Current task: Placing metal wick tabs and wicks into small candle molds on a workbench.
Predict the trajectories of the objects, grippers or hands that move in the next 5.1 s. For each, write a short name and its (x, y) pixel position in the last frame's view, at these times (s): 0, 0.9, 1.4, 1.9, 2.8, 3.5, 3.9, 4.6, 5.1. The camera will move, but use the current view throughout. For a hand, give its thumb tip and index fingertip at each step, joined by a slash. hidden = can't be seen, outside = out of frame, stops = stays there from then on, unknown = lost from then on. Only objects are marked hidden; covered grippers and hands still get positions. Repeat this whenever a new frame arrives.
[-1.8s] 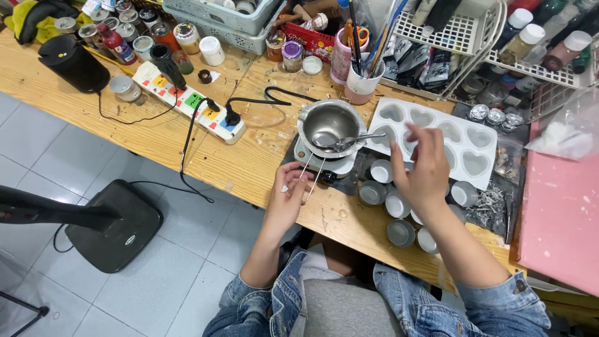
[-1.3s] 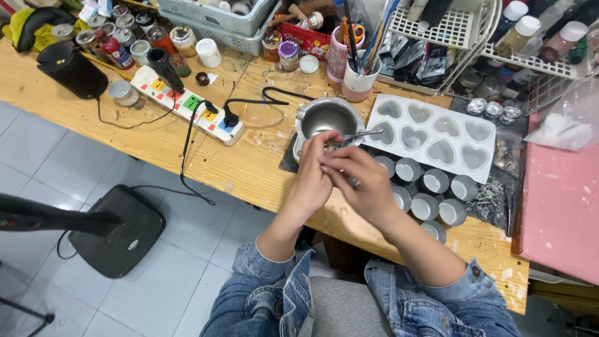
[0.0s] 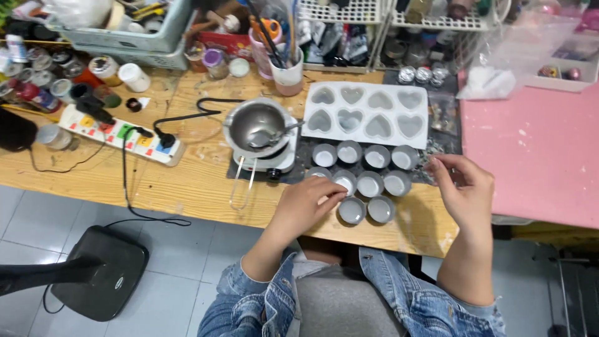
short wick with round metal tab: hidden hidden hidden hidden hidden (443, 154) (430, 154) (393, 168) (389, 166)
left hand: (343, 197)/(343, 192) (349, 177)/(348, 172) (368, 178)/(367, 170) (418, 171)/(431, 155) (424, 153)/(425, 153) (436, 154)/(436, 148) (425, 156)/(430, 149) (385, 166)/(391, 160) (378, 158)/(382, 154)
right hand: (435, 164)/(432, 158) (401, 197)/(410, 174) (409, 199)/(418, 176) (436, 165)/(441, 164) (446, 163)/(451, 163) (455, 158)/(456, 157) (448, 161)/(456, 160) (423, 180)/(430, 170) (394, 164)/(392, 163)

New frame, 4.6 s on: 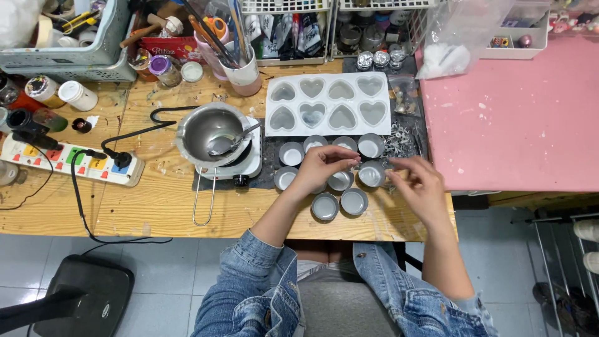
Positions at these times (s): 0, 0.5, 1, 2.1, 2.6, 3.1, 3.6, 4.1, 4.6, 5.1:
short wick with round metal tab: (358, 164) (354, 161) (353, 160) (353, 183) (350, 183) (358, 167) (355, 170) (353, 170) (357, 165) (355, 170)
short wick with round metal tab: hidden hidden hidden hidden hidden (347, 165) (341, 167) (335, 169) (328, 172) hidden
left hand: (351, 163)/(356, 155) (343, 155)/(347, 150) (348, 162)/(349, 153) (350, 186)/(348, 182) (350, 179)/(348, 184) (343, 162)/(348, 163) (351, 171)/(352, 183) (350, 171)/(345, 181) (351, 170)/(353, 159) (351, 175)/(355, 164)
right hand: (390, 172)/(395, 161) (360, 159)/(358, 157) (356, 165)/(354, 154) (356, 186)/(359, 183) (358, 185)/(364, 184) (373, 173)/(373, 165) (363, 177)/(364, 171) (360, 180)/(359, 170) (367, 169)/(363, 163) (354, 177)/(358, 163)

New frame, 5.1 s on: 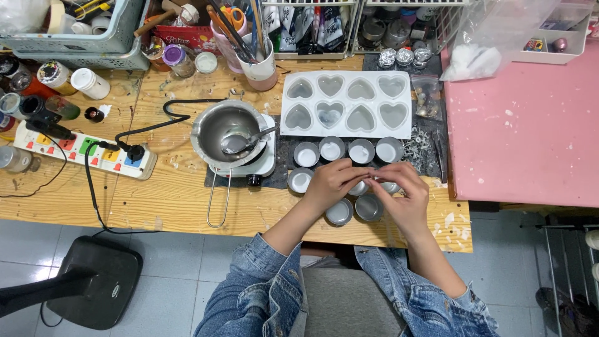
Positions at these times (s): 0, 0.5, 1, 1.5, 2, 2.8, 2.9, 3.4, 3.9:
short wick with round metal tab: (372, 176) (375, 177) (361, 156) (304, 148) stops
short wick with round metal tab: hidden hidden hidden hidden hidden hidden hidden (328, 155) (352, 151)
left hand: (365, 179)/(370, 168) (367, 182)/(370, 173) (352, 193)/(344, 192) (337, 206)/(317, 204) (342, 202)/(322, 202) (341, 199)/(324, 199) (340, 197)/(325, 196) (321, 151)/(329, 148) (348, 159)/(347, 146)
right hand: (369, 182)/(374, 168) (381, 177)/(381, 175) (367, 158)/(367, 151) (309, 151)/(309, 147) (309, 152)/(308, 147) (314, 148)/(312, 146) (314, 148)/(312, 146) (345, 159)/(344, 153) (364, 157)/(362, 152)

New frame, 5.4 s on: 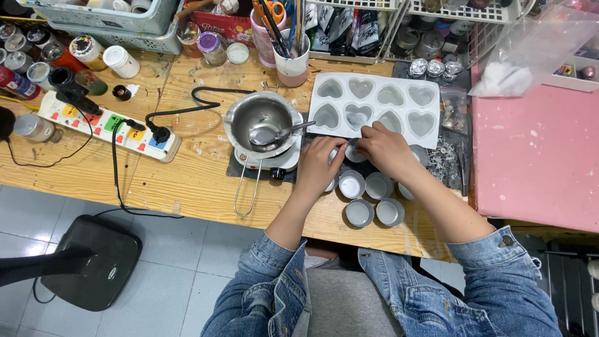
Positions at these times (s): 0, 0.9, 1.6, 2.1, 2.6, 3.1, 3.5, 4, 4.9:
short wick with round metal tab: hidden hidden hidden hidden hidden (473, 212) (468, 206) (453, 208) (423, 199)
short wick with round metal tab: hidden hidden hidden hidden hidden hidden hidden (413, 189) (392, 213)
left hand: (345, 148)/(343, 144) (344, 148)/(343, 144) (358, 154)/(357, 148) (428, 219)/(431, 205) (448, 215)/(456, 203) (460, 218)/(467, 209) (461, 206)/(463, 198) (414, 174)/(418, 188) (412, 204)/(394, 204)
right hand: (361, 153)/(361, 148) (358, 154)/(358, 148) (423, 152)/(425, 144) (431, 209)/(435, 196) (456, 211)/(456, 207) (462, 215)/(464, 207) (472, 211)/(464, 201) (456, 212)/(451, 200) (425, 203)/(426, 195)

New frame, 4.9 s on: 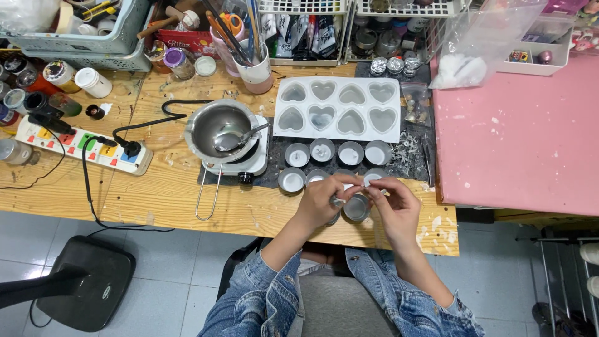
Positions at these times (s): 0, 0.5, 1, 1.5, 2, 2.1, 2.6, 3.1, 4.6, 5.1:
short wick with round metal tab: (366, 185) (359, 193) (359, 152) (343, 150) (344, 150) (344, 150) (344, 149) (347, 152) stops
short wick with round metal tab: (337, 201) (328, 203) hidden hidden hidden hidden hidden (350, 164) (372, 179) (376, 188)
left hand: (356, 191)/(338, 193) (351, 200)/(333, 197) (302, 164)/(304, 172) (295, 172)/(295, 174) (299, 172)/(300, 173) (299, 171)/(299, 173) (294, 171)/(298, 174) (347, 173)/(346, 158) (364, 173)/(359, 177) (364, 181)/(364, 192)
right hand: (372, 190)/(372, 182) (365, 199)/(365, 193) (360, 156)/(363, 151) (344, 151)/(347, 147) (345, 151)/(348, 147) (346, 151)/(349, 147) (345, 150)/(349, 146) (358, 165)/(354, 157) (382, 182)/(384, 179) (387, 185)/(389, 186)

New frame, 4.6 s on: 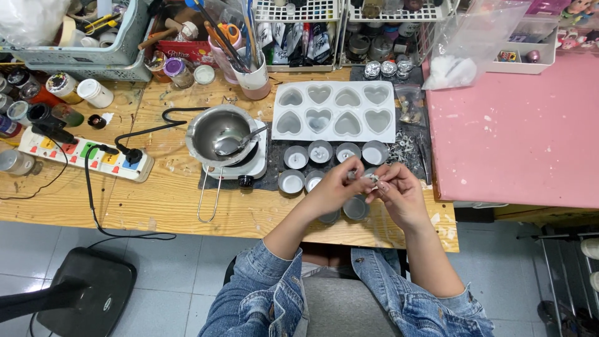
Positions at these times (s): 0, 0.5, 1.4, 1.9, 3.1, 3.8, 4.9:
short wick with round metal tab: (373, 180) (377, 189) (433, 197) (412, 192) (388, 193) (393, 158) (373, 154)
short wick with round metal tab: (352, 174) hidden hidden hidden hidden (371, 218) (371, 218)
left hand: (364, 174)/(360, 179) (365, 182)/(365, 193) (401, 203)/(403, 196) (410, 189)/(411, 185) (379, 201)/(383, 191) (354, 177)/(356, 162) (341, 197)/(343, 187)
right hand: (382, 183)/(385, 180) (387, 186)/(389, 186) (437, 198)/(437, 194) (417, 198)/(416, 189) (395, 199)/(396, 195) (395, 161)/(397, 157) (378, 156)/(376, 152)

